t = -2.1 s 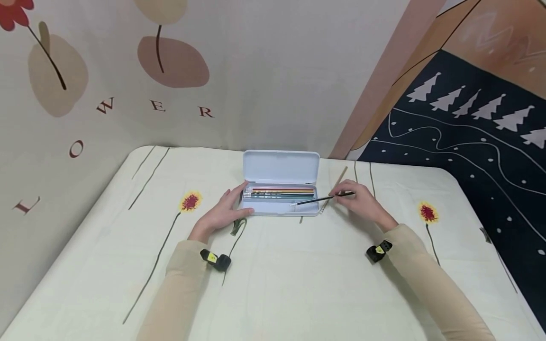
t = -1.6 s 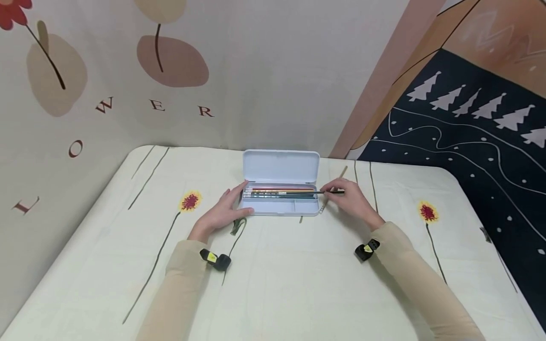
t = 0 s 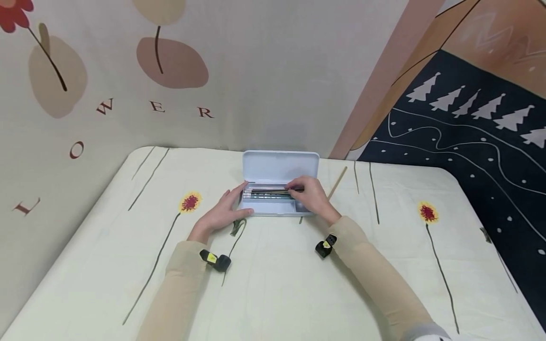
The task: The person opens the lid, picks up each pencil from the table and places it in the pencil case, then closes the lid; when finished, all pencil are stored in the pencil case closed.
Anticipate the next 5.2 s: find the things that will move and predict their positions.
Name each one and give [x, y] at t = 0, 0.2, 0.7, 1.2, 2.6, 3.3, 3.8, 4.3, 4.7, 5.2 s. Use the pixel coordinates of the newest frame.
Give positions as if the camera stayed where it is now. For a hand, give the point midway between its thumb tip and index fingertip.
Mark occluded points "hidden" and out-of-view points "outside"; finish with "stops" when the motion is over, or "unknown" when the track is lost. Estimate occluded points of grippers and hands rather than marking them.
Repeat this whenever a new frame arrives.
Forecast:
yellow pencil: [334, 189] [334, 189] [334, 189] [334, 189] [332, 191] [331, 205] [328, 215] [320, 208] [304, 199] [282, 194]
right hand: [281, 190] [280, 190] [289, 187] [307, 183] [331, 188] [330, 197] [329, 206] [322, 204] [307, 198] [288, 195]

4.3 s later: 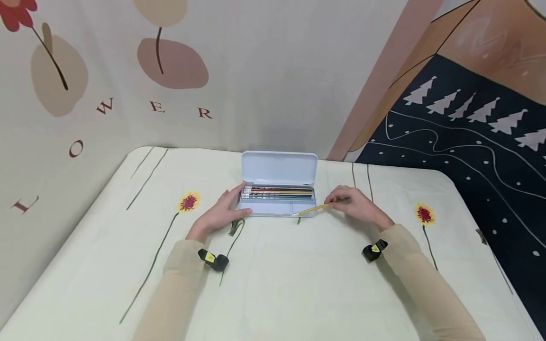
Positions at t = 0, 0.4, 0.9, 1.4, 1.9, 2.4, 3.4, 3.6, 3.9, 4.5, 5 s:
yellow pencil: [318, 207] [302, 199] [281, 194] [277, 191] [279, 192] [279, 192] [279, 192] [279, 192] [279, 192] [279, 192] hidden
right hand: [320, 205] [306, 198] [286, 195] [278, 193] [284, 187] [308, 176] [312, 169] [314, 171] [314, 174] [316, 183] [315, 195]

